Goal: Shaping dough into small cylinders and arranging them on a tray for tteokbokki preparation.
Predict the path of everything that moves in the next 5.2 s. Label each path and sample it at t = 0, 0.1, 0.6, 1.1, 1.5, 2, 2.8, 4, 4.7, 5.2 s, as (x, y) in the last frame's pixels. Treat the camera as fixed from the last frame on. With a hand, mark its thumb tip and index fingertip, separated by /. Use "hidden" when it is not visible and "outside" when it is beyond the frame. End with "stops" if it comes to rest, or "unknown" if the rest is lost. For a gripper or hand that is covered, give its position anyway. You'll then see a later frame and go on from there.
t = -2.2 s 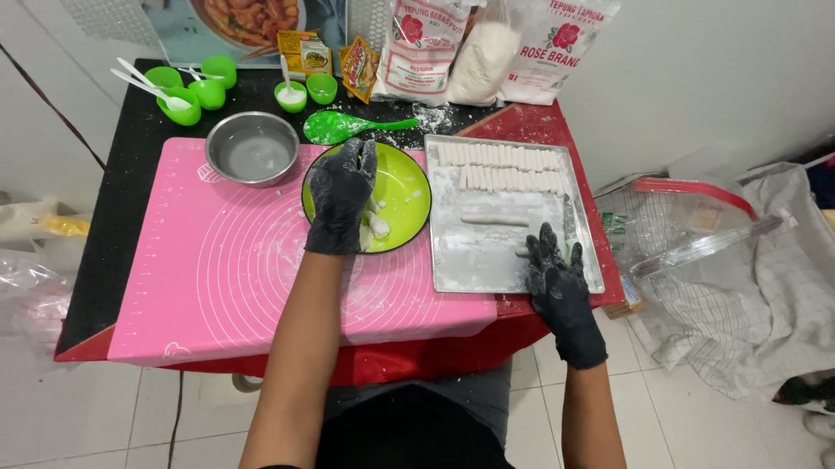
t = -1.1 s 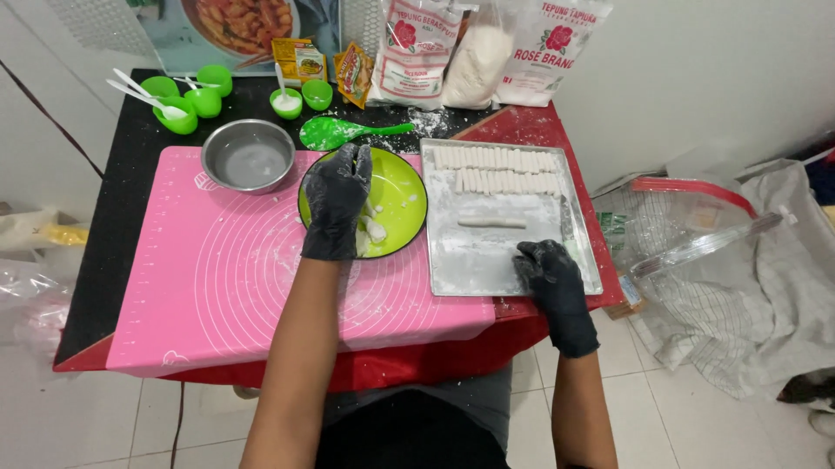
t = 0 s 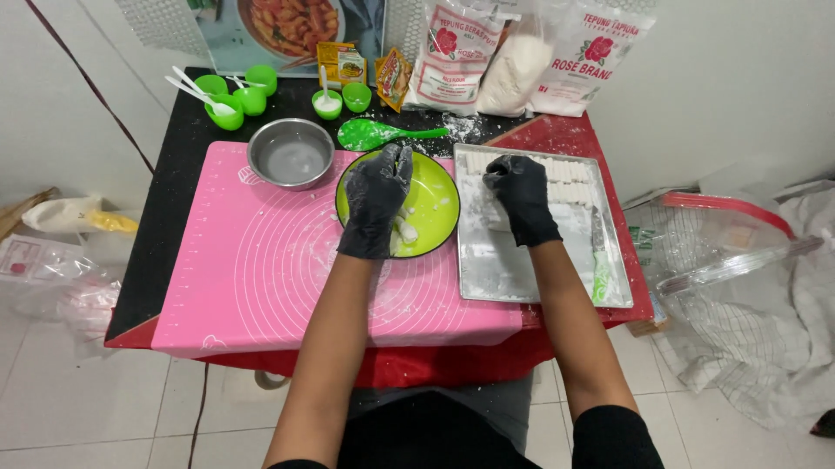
small white dough cylinder: (543, 233) (543, 233) (543, 233) (543, 233) (543, 233) (543, 233) (543, 233) hidden hidden (548, 284)
right hand: (490, 176)/(489, 170) (489, 180)/(484, 181) (484, 200)/(480, 181) (490, 200)/(489, 180) (482, 199)/(479, 178) (491, 182)/(490, 176) (535, 181)/(536, 168) (533, 273)/(542, 233) (510, 278)/(534, 253) (580, 318)/(573, 285)

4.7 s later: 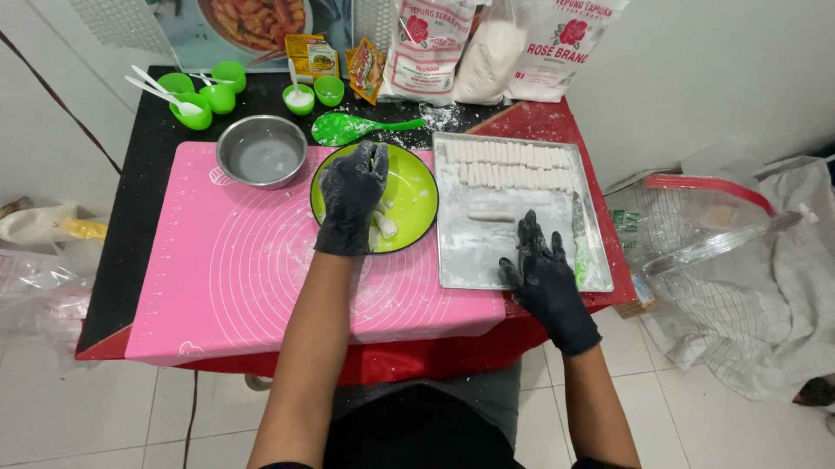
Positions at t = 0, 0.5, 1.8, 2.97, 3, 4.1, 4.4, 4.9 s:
right hand: (492, 267)/(516, 241) (562, 304)/(554, 271) (526, 303)/(529, 275) (520, 296)/(529, 262) (514, 291)/(526, 256) (495, 267)/(519, 226) (487, 288)/(517, 244) (550, 275)/(551, 268)

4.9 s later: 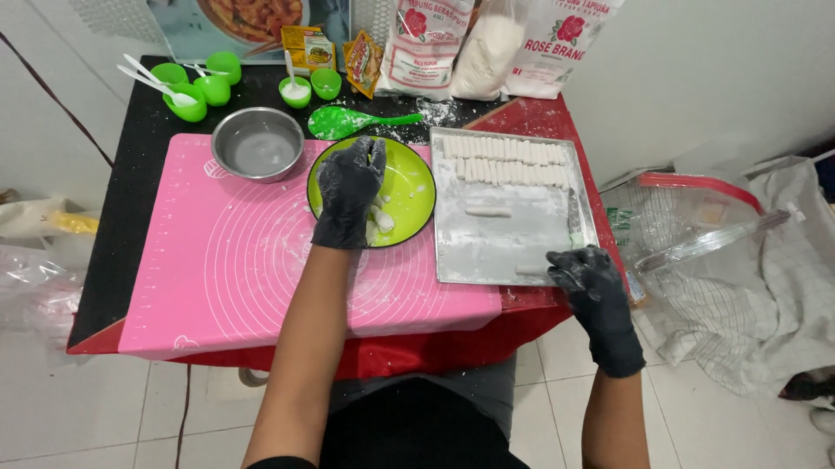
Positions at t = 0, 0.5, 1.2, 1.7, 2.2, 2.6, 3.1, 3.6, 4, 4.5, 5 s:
small white dough cylinder: (530, 270) (505, 220) (472, 188) (452, 168) stops
small white dough cylinder: (500, 211) (500, 211) hidden hidden (498, 212) (501, 235) (500, 243) hidden hidden hidden (506, 268)
right hand: (548, 269)/(548, 262) (496, 232)/(502, 212) (456, 155)/(459, 149) (467, 151)/(468, 146) (495, 228)/(498, 194) (533, 252)/(528, 202) (506, 265)/(499, 230) (486, 274)/(488, 243) (477, 308)/(487, 261) (472, 265)/(489, 227) (539, 301)/(539, 262)

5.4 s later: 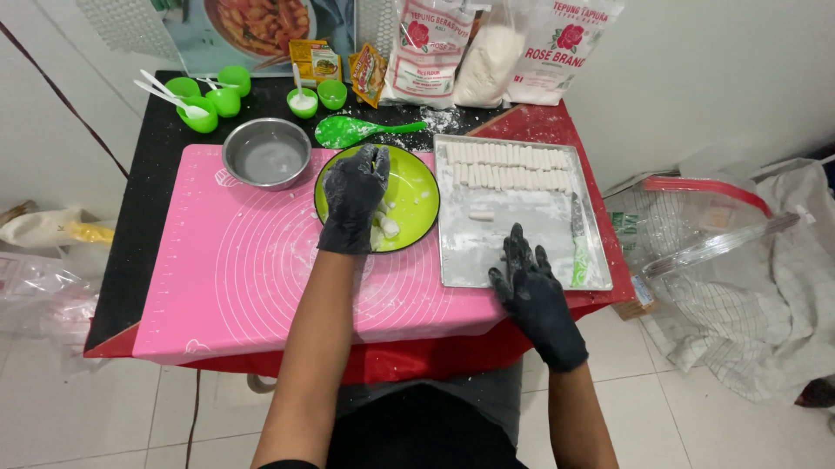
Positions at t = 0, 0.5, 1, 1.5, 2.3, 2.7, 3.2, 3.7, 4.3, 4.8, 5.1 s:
right hand: (488, 282)/(496, 252) (498, 268)/(496, 235) (511, 278)/(500, 247) (501, 251)/(501, 242) (504, 252)/(502, 249) (504, 247)/(503, 252) (512, 252)/(509, 253) (517, 232)/(541, 219) (498, 245)/(519, 245) (502, 252)/(514, 248) (528, 239)/(527, 213)

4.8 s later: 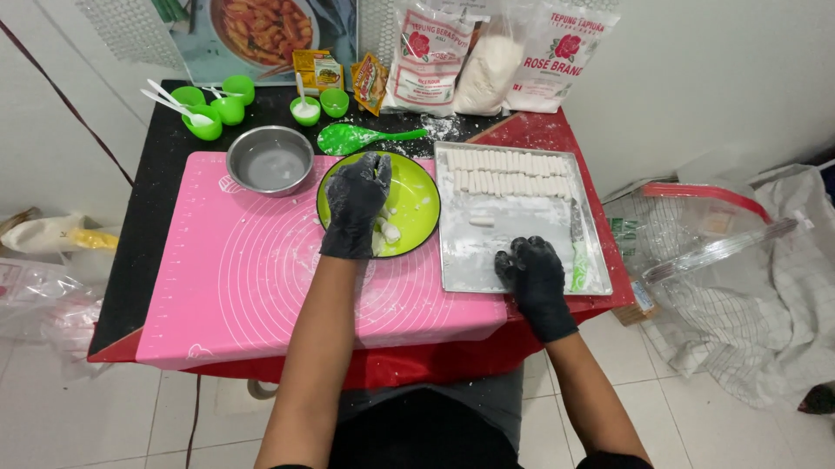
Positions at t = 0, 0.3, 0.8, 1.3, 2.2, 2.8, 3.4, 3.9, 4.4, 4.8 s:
right hand: (501, 257)/(513, 254) (526, 245)/(525, 219) (505, 280)/(502, 250) (504, 264)/(506, 236) (486, 272)/(508, 224) (493, 291)/(511, 244) (483, 310)/(515, 256) (479, 276)/(508, 230) (546, 322)/(518, 328) (509, 277)/(529, 231)

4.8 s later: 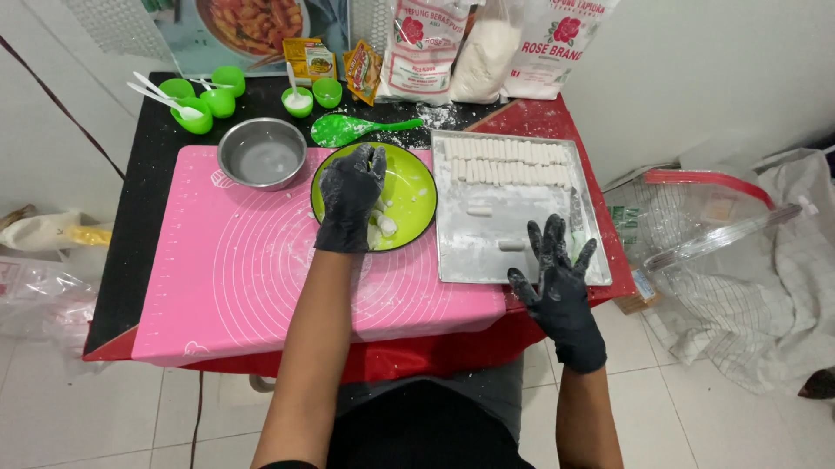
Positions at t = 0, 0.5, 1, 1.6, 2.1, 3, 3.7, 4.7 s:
small white dough cylinder: (511, 245) (507, 236) (509, 248) (509, 239) (509, 234) (507, 242) (507, 249) (508, 228)
right hand: (510, 270)/(531, 223) (487, 268)/(514, 219) (490, 287)/(521, 239) (464, 272)/(501, 218) (529, 233)/(539, 203) (506, 267)/(511, 227) (504, 278)/(518, 240) (509, 250)/(516, 211)

